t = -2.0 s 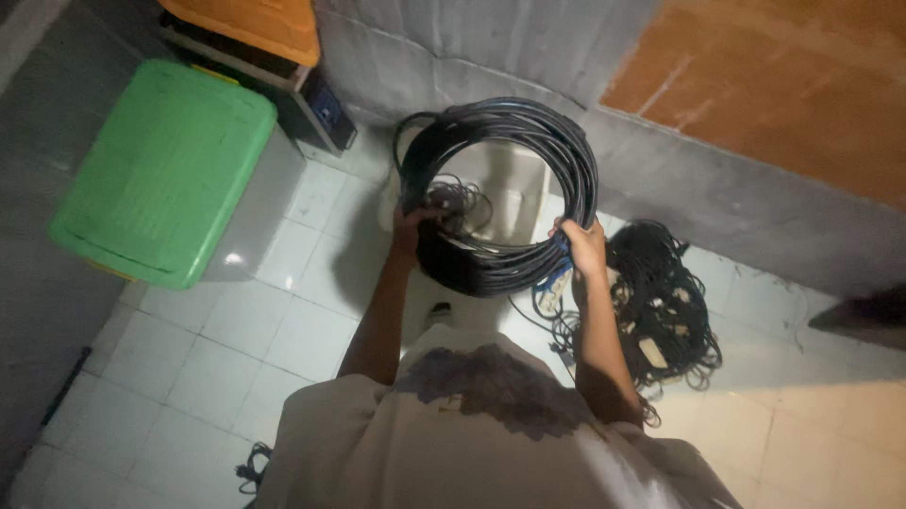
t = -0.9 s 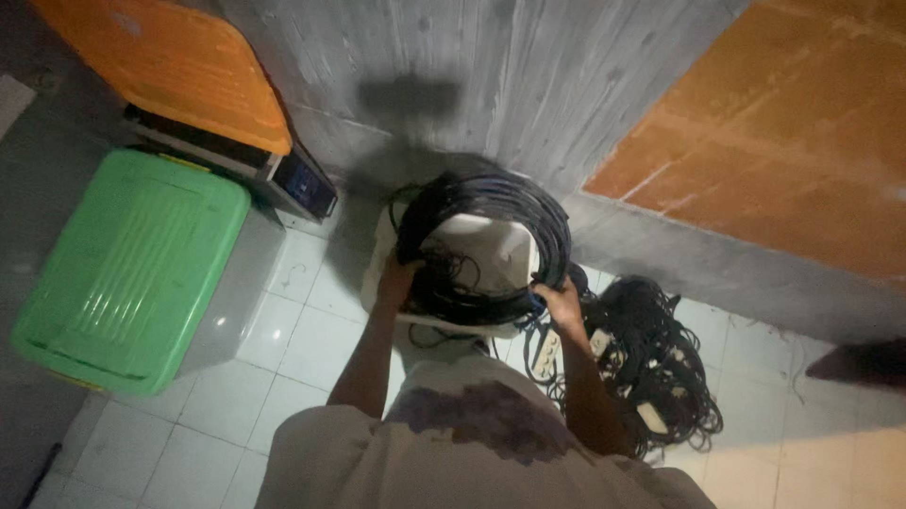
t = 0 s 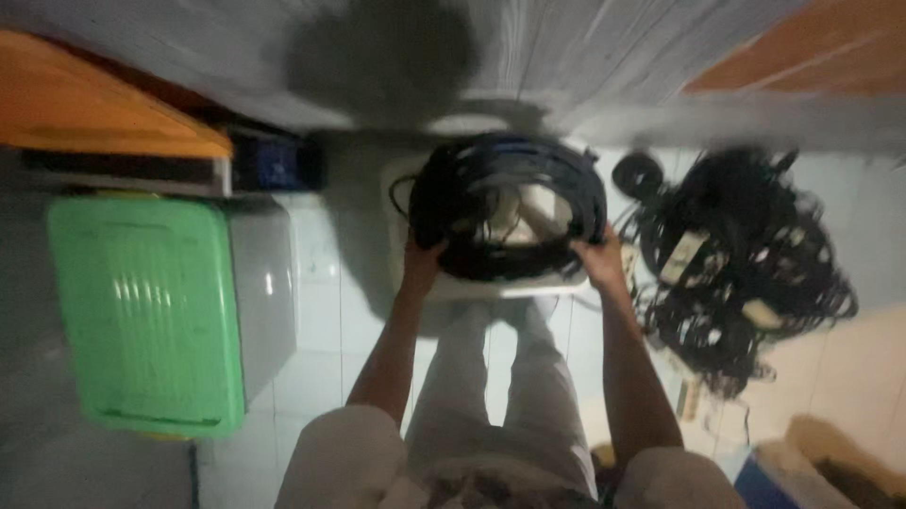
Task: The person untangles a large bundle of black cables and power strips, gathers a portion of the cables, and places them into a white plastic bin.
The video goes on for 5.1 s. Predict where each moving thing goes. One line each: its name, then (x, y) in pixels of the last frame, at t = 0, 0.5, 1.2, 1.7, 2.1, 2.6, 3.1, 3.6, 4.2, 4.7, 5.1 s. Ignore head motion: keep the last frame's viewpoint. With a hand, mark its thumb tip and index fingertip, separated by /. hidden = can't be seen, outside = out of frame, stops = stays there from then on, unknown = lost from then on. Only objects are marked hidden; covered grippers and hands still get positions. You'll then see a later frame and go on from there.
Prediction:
thick coil of black cable: (505, 206) (508, 214) (506, 220) (507, 216) (518, 250) stops
left hand: (449, 237)/(430, 211) (469, 226)/(453, 214) (488, 237)/(476, 217) (499, 259)/(491, 240) (509, 278)/(504, 252) (539, 371)/(534, 325) (588, 440)/(589, 396) outside/(775, 508) outside outside outside
right hand: (572, 243)/(578, 222) (552, 239)/(553, 230) (536, 243)/(550, 224) (528, 262)/(544, 239) (552, 287)/(580, 257) (626, 393)/(697, 358) (704, 478)/(803, 464) outside outside outside outside

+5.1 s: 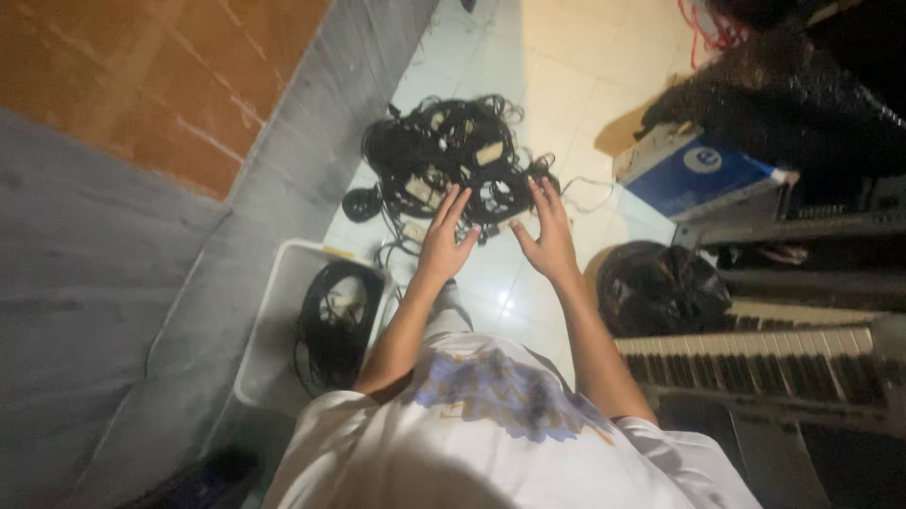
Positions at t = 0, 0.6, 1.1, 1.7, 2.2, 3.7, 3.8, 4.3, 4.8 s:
black extension cord with white power strip: (412, 238) (412, 238) (412, 238) (412, 238) (412, 238) (412, 238) (416, 245) (419, 230) (424, 219)
left hand: (478, 230)/(466, 189) (452, 132)/(440, 89) (470, 72)/(458, 32) (462, 68)/(442, 41) (445, 115)/(431, 97) (456, 202)/(443, 192) (458, 205)/(450, 201) (462, 207)/(462, 214) (461, 211)/(459, 212)
right hand: (514, 224)/(534, 183) (511, 118)/(536, 70) (510, 68)/(528, 18) (499, 48)/(504, 9) (473, 103)/(476, 76) (457, 198)/(458, 184) (457, 199)/(459, 187) (464, 204)/(463, 193) (463, 199)/(460, 197)

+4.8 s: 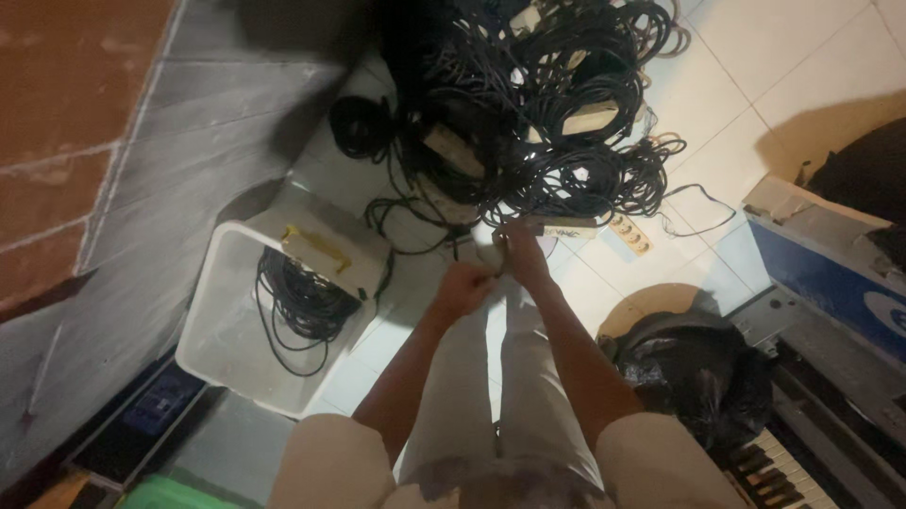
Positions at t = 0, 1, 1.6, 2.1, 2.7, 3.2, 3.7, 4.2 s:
black extension cord with white power strip: (442, 212) (407, 290) (385, 504) outside outside outside outside outside
left hand: (491, 285)/(488, 279) (478, 272)/(478, 266) (420, 349)/(442, 383) (507, 408)/(534, 357) outside (384, 423)/(406, 389) (424, 391)/(444, 394) (208, 463)/(268, 463)
right hand: (503, 240)/(499, 234) (408, 322)/(424, 331) (502, 380)/(489, 342) outside (519, 458)/(515, 407) (396, 503)/(407, 443) (423, 485)/(406, 434) (423, 400)/(447, 391)

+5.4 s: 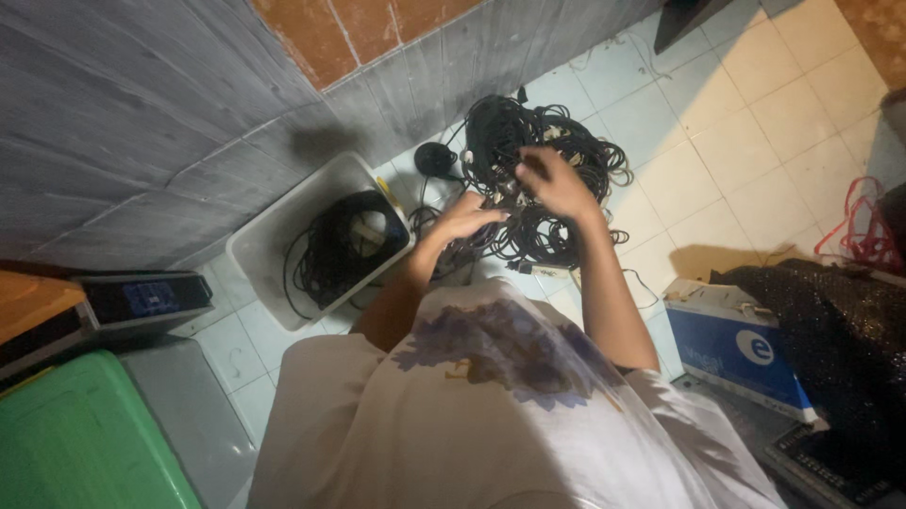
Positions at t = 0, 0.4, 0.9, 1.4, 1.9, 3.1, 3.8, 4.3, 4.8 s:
black extension cord with white power strip: (478, 219) (482, 209) (483, 198) (502, 186) (503, 186) (488, 170) (499, 173) (512, 190) (519, 213)
left hand: (503, 218)/(500, 213) (490, 194)/(492, 197) (467, 145)/(498, 174) (491, 194)/(499, 158) (516, 192)/(526, 139) (455, 207)/(479, 233) (448, 192)/(483, 207) (409, 164)/(441, 165) (420, 143)/(432, 157)
right hand: (519, 170)/(525, 151) (516, 221)/(514, 171) (509, 199)/(517, 179) (517, 196)/(556, 157) (521, 191)/(530, 162) (527, 163)/(540, 151) (552, 171)/(559, 150) (577, 190)/(580, 174) (573, 211)/(575, 182)

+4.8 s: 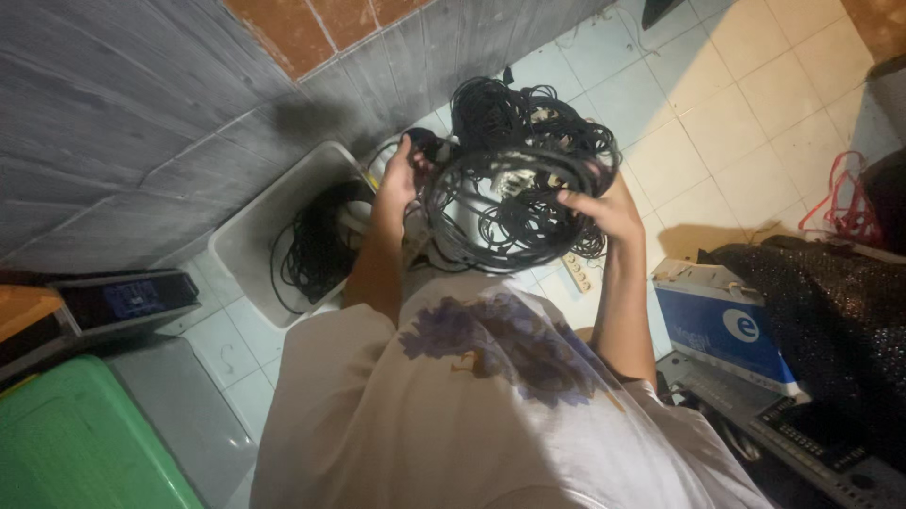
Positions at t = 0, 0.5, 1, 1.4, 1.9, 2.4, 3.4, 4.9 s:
black extension cord with white power strip: (507, 202) (491, 214) (478, 202) (483, 190) (489, 181) (492, 173) (520, 161) (512, 185)
left hand: (405, 130)/(418, 145) (451, 130)/(460, 151) (491, 168)/(478, 181) (504, 141)/(498, 139) (415, 126)/(426, 122) (447, 208)/(444, 197) (528, 209)/(521, 187) (430, 159)/(434, 159)
right hand: (561, 200)/(562, 171) (531, 209)/(534, 193) (506, 207)/(509, 170) (512, 189)/(524, 166) (539, 181)/(554, 151) (566, 169)/(576, 140) (543, 172)/(556, 149) (574, 197)/(556, 172)

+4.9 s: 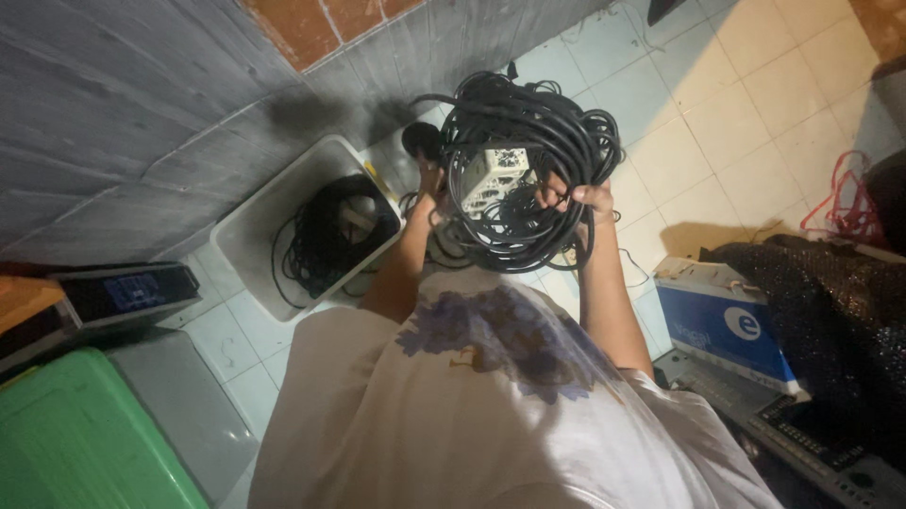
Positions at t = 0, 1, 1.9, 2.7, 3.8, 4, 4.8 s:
black extension cord with white power strip: (515, 181) (507, 161) (463, 201) (414, 235) (242, 260) (233, 256) (229, 224)
left hand: (433, 154)/(436, 154) (453, 169)/(459, 147) (428, 205)/(427, 213) (345, 255)/(376, 256) (170, 293)/(208, 281) (163, 287)/(203, 278) (167, 253)/(194, 243)
right hand: (577, 193)/(560, 167) (559, 174)/(560, 144) (501, 219)/(504, 213) (458, 229)/(466, 213) (282, 236)/(283, 234) (272, 233)/(271, 231) (264, 212)/(262, 208)

